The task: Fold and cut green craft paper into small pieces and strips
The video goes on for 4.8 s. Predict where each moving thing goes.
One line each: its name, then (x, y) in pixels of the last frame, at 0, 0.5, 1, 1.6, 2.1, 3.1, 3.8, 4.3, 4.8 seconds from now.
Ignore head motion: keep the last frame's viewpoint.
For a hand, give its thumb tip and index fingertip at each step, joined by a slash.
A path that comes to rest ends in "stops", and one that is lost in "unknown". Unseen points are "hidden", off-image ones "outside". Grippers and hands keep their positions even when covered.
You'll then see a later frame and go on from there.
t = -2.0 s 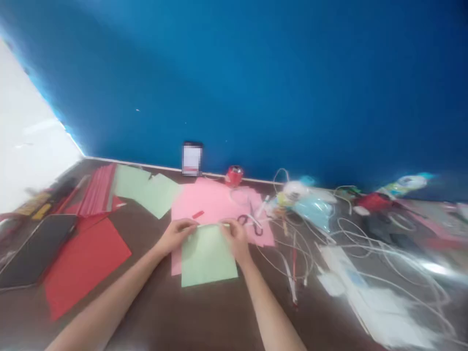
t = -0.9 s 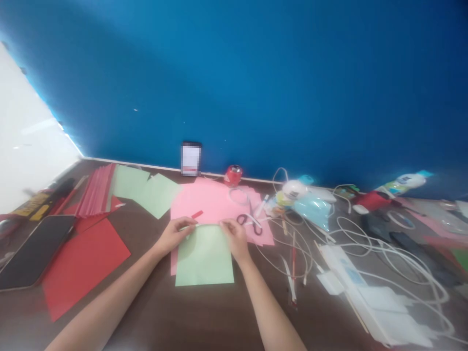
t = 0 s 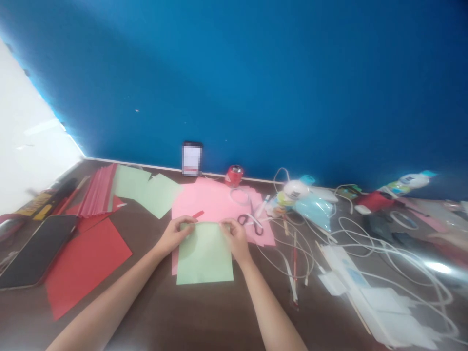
light green paper sheet: (206, 253) (201, 252) (205, 257) (200, 256) (203, 252) (205, 254) (206, 260) (207, 259) (204, 276)
left hand: (193, 226)/(196, 223) (190, 224)/(193, 222) (189, 223)/(191, 224) (190, 219)/(189, 213) (190, 219)/(191, 220) (192, 222)/(192, 217) (197, 229)/(196, 226) (195, 231)/(196, 228) (200, 244)/(202, 255)
right hand: (221, 225)/(220, 224) (219, 227)/(217, 224) (224, 228)/(221, 227) (220, 230)/(217, 232) (222, 229)/(219, 232) (220, 225)/(219, 224) (219, 227)/(218, 226) (223, 223)/(223, 223) (213, 230)/(212, 229)

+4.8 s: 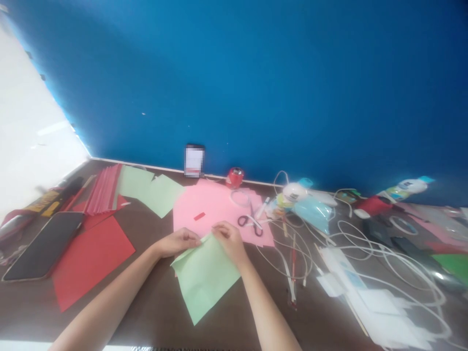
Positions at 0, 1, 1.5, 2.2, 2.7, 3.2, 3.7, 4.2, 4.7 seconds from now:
light green paper sheet: (205, 274) (204, 278) (201, 279) (201, 280) (200, 280) (200, 280) (207, 258) (201, 250) (200, 247)
left hand: (202, 243)/(203, 253) (202, 244)/(202, 256) (202, 243)/(199, 253) (202, 245)/(202, 253) (202, 245)/(201, 253) (203, 242)/(203, 252) (197, 231)/(200, 234) (193, 223)/(194, 221) (191, 219)/(194, 219)
right hand: (214, 230)/(213, 229) (209, 238)/(209, 240) (208, 236)/(207, 239) (209, 236)/(208, 237) (207, 239)/(207, 243) (206, 239)/(206, 241) (217, 227)/(218, 228) (218, 225)/(217, 225) (219, 224)/(218, 224)

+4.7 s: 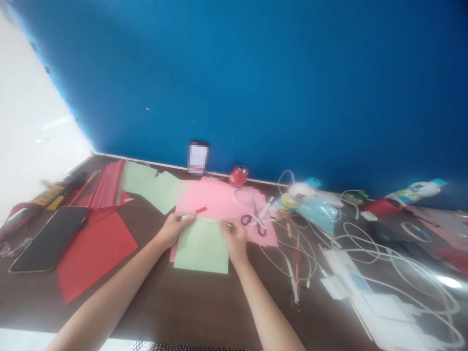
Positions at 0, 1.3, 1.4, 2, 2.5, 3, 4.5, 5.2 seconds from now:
light green paper sheet: (203, 245) (203, 244) (202, 243) (202, 244) (202, 251) (200, 257) (205, 251) (203, 266)
left hand: (194, 217)/(197, 217) (192, 215)/(193, 223) (192, 215)/(194, 223) (192, 217)/(198, 218) (195, 221)/(202, 220) (199, 227)/(201, 226) (196, 220)/(202, 221) (199, 232)/(201, 236)
right hand: (222, 222)/(221, 222) (224, 222)/(222, 221) (223, 222)/(222, 221) (223, 221)/(222, 221) (218, 226)/(217, 226) (214, 229)/(212, 231) (219, 226)/(218, 227) (226, 228)/(213, 240)

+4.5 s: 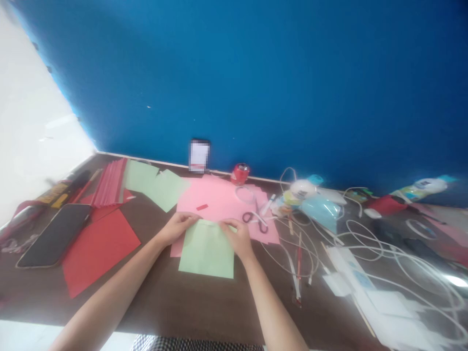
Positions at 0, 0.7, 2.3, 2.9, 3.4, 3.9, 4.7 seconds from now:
light green paper sheet: (207, 248) (205, 262) (200, 241) (201, 241) (204, 238) stops
left hand: (197, 217)/(203, 218) (200, 229)/(202, 233) (191, 211)/(190, 218) (186, 204)/(194, 211) (187, 206)/(196, 208) (190, 211)/(195, 209) (188, 208)/(190, 216)
right hand: (221, 223)/(220, 224) (228, 225)/(215, 237) (226, 223)/(223, 227) (226, 220)/(225, 223) (229, 218)/(226, 219) stops

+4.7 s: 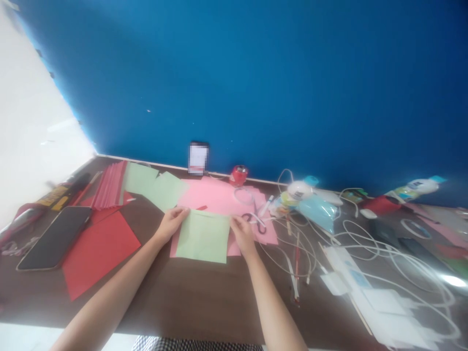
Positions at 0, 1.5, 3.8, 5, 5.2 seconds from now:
light green paper sheet: (204, 236) (198, 258) (206, 236) (209, 239) (211, 240)
left hand: (188, 210)/(190, 217) (199, 224)/(199, 221) (190, 212)/(194, 211) (190, 217)/(194, 213) (190, 216)/(196, 213)
right hand: (230, 218)/(226, 217) (215, 231)/(211, 235) (228, 219)/(229, 222) (230, 222)/(226, 220) (232, 221)/(228, 219)

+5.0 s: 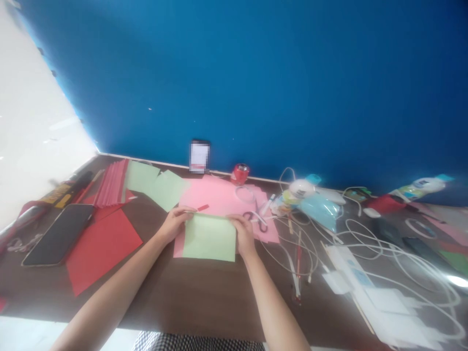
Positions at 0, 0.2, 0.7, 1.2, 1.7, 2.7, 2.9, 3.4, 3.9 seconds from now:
light green paper sheet: (210, 237) (212, 238) (209, 241) (204, 240) (202, 244) (199, 245) (202, 245) (199, 256) (195, 263)
left hand: (192, 215)/(195, 211) (191, 214)/(197, 211) (196, 215)/(197, 217) (196, 215)/(196, 214) (200, 221)/(200, 218) (196, 214)/(200, 214) (195, 213)/(202, 214) (200, 221)/(206, 221) (202, 226)/(203, 228)
right hand: (232, 220)/(227, 218) (234, 219)/(229, 217) (231, 221)/(226, 221) (224, 220)/(223, 215) (221, 222)/(219, 222) (219, 225)/(217, 225) (221, 225)/(219, 225) (210, 233)/(211, 242) (210, 234)/(203, 237)

